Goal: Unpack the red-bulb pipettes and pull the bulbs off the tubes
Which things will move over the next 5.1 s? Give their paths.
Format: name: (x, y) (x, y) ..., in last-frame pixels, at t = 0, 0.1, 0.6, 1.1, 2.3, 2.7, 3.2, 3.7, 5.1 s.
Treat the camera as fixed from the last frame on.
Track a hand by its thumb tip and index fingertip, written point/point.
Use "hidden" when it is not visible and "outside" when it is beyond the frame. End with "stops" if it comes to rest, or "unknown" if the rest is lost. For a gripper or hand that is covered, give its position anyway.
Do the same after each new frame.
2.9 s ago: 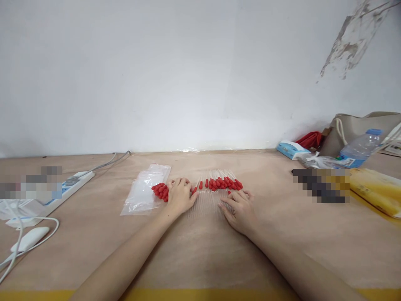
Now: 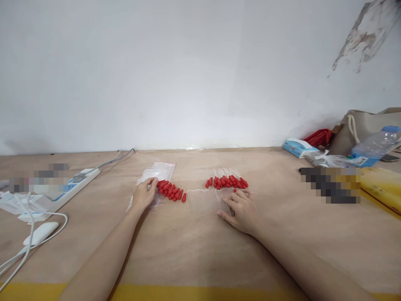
red rubber pipette bulb: (207, 184) (207, 184) (207, 184) (198, 179) (205, 219) (179, 188) (182, 189) hidden hidden
clear glass pipette tube: hidden hidden (209, 174) (204, 171) (215, 220) (232, 197) (233, 200) hidden hidden
red rubber pipette bulb: hidden hidden hidden hidden (212, 182) (212, 182) (212, 182) (212, 182) (206, 211)
clear glass pipette tube: hidden hidden hidden hidden hidden hidden hidden (213, 173) (218, 212)
left hand: (157, 180)/(158, 180) (156, 180)/(157, 179) (203, 185)/(200, 187) (197, 183)/(194, 185) (204, 218)/(202, 220) (176, 193)/(181, 186) (183, 192)/(183, 190) (195, 191)/(194, 189) (206, 214)/(208, 208)
right hand: (220, 212)/(222, 200) (221, 211)/(222, 198) (235, 196)/(234, 197) (239, 195)/(235, 189) (220, 220)/(216, 219) (237, 200)/(230, 193) (239, 197)/(232, 194) (231, 199)/(232, 196) (219, 214)/(215, 211)

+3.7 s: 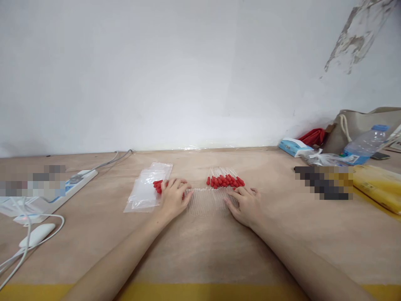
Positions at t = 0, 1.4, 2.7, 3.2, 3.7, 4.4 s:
red rubber pipette bulb: (209, 181) (203, 210) (156, 176) (157, 181) hidden hidden
clear glass pipette tube: (209, 172) (214, 211) (228, 199) (226, 202) hidden hidden
red rubber pipette bulb: hidden (208, 181) (208, 181) (208, 181) (208, 179) (193, 192)
clear glass pipette tube: hidden hidden hidden (210, 172) (210, 172) (205, 185)
left hand: (192, 190)/(191, 189) (203, 213)/(205, 207) (154, 179)/(151, 174) (155, 178)/(155, 179) (207, 182)/(203, 183) (189, 195)/(189, 195)
right hand: (228, 198)/(229, 195) (215, 213)/(212, 210) (230, 197)/(227, 197) (223, 201)/(227, 199) (241, 186)/(242, 194) (230, 197)/(229, 183)

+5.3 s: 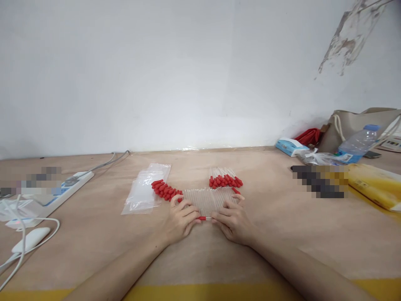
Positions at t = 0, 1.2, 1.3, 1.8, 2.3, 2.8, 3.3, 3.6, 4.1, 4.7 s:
red rubber pipette bulb: (202, 218) (174, 191) (166, 183) (170, 184) (169, 186) hidden hidden hidden hidden hidden
clear glass pipette tube: (211, 219) (226, 197) (224, 195) (222, 202) hidden hidden hidden hidden hidden hidden
red rubber pipette bulb: hidden hidden hidden hidden (211, 183) (211, 179) (205, 178) (192, 190) (201, 209) (187, 210)
clear glass pipette tube: hidden hidden hidden hidden hidden hidden (208, 170) (203, 182) (213, 209) (226, 208)
red rubber pipette bulb: hidden hidden hidden hidden hidden hidden (204, 179) (193, 185) (186, 163) (186, 163)
clear glass pipette tube: hidden hidden hidden hidden hidden hidden hidden (201, 179) (195, 169) (195, 169)
left hand: (201, 217)/(200, 220) (172, 196)/(175, 188) (164, 188)/(166, 180) (168, 187)/(167, 185) (171, 188)/(170, 186) (211, 183)/(213, 179) (205, 181)/(209, 178) (186, 197)/(188, 190) (198, 216)/(203, 204) (190, 212)/(191, 215)
right hand: (215, 218)/(212, 219) (229, 197)/(225, 194) (229, 195)/(226, 196) (218, 203)/(219, 198) (218, 204)/(220, 197) (236, 190)/(235, 196) (235, 191)/(233, 195) (226, 199)/(223, 187) (216, 209)/(212, 209) (226, 208)/(221, 208)

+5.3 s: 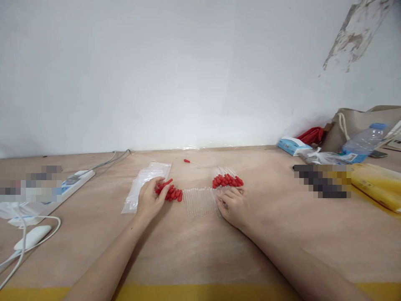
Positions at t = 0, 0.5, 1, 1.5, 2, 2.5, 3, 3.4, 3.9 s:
red rubber pipette bulb: (187, 161) (187, 161) (188, 161) (186, 159) (197, 212) (183, 208) (156, 176) (160, 181) hidden
clear glass pipette tube: (195, 165) (195, 165) (196, 159) (196, 157) (208, 212) (225, 206) (217, 199) (216, 201) hidden
left hand: (168, 186)/(166, 180) (178, 191)/(176, 189) (189, 166)/(190, 163) (187, 163)/(186, 161) (198, 214)/(198, 212) (188, 211)/(188, 210) (157, 181)/(149, 171) (159, 183)/(158, 182) (181, 184)/(182, 184)
right hand: (220, 198)/(217, 198) (214, 209)/(216, 203) (219, 209)/(219, 201) (229, 197)/(226, 190) (211, 215)/(208, 206) (226, 205)/(222, 206) (221, 199)/(216, 197) (212, 208)/(214, 200) (226, 197)/(227, 198)

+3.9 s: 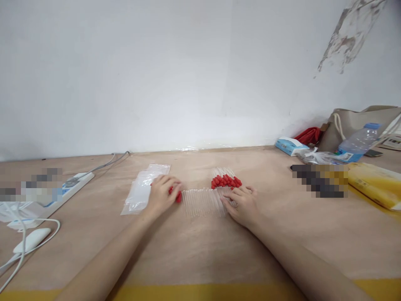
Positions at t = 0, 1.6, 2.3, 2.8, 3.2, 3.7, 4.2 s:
red rubber pipette bulb: hidden (216, 209) (212, 218) (235, 190) stops
clear glass pipette tube: hidden (211, 209) (203, 218) (184, 201) (188, 202) (190, 202) hidden
left hand: (180, 185)/(181, 185) (211, 221)/(220, 218) (199, 217)/(202, 219) (180, 208)/(189, 196) (188, 206)/(194, 201) (194, 217)/(200, 207) (188, 215)/(196, 204)
right hand: (225, 197)/(225, 199) (217, 204)/(217, 214) (212, 219)/(217, 221) (239, 190)/(233, 187) (240, 191)/(240, 192) (241, 191)/(239, 193) (242, 182)/(243, 181)

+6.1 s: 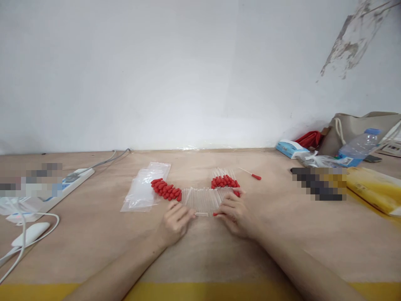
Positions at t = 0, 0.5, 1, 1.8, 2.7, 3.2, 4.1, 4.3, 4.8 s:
red rubber pipette bulb: (216, 215) (242, 191) (243, 194) (243, 194) (243, 194) (243, 194) hidden hidden hidden
clear glass pipette tube: (200, 215) (183, 201) (185, 202) hidden hidden hidden hidden hidden hidden
red rubber pipette bulb: (256, 176) (256, 176) (256, 176) (254, 177) (213, 217) (215, 218) (240, 192) (240, 192) (243, 193)
clear glass pipette tube: (246, 171) (246, 171) (246, 171) (247, 172) (202, 216) (203, 218) (186, 200) stops
left hand: (189, 214)/(194, 213) (178, 199)/(186, 192) (187, 211)/(189, 201) (184, 217)/(188, 204) (196, 216)/(199, 216) (190, 218)/(195, 216) (185, 205)/(188, 203) (186, 206)/(189, 202) (182, 204)/(186, 202)
right hand: (221, 213)/(220, 216) (244, 190)/(244, 191) (249, 184)/(248, 188) (253, 176)/(253, 178) (217, 215)/(215, 217) (223, 217)/(219, 219) (241, 191)/(242, 191) (242, 191)/(242, 191) (237, 180)/(241, 186)

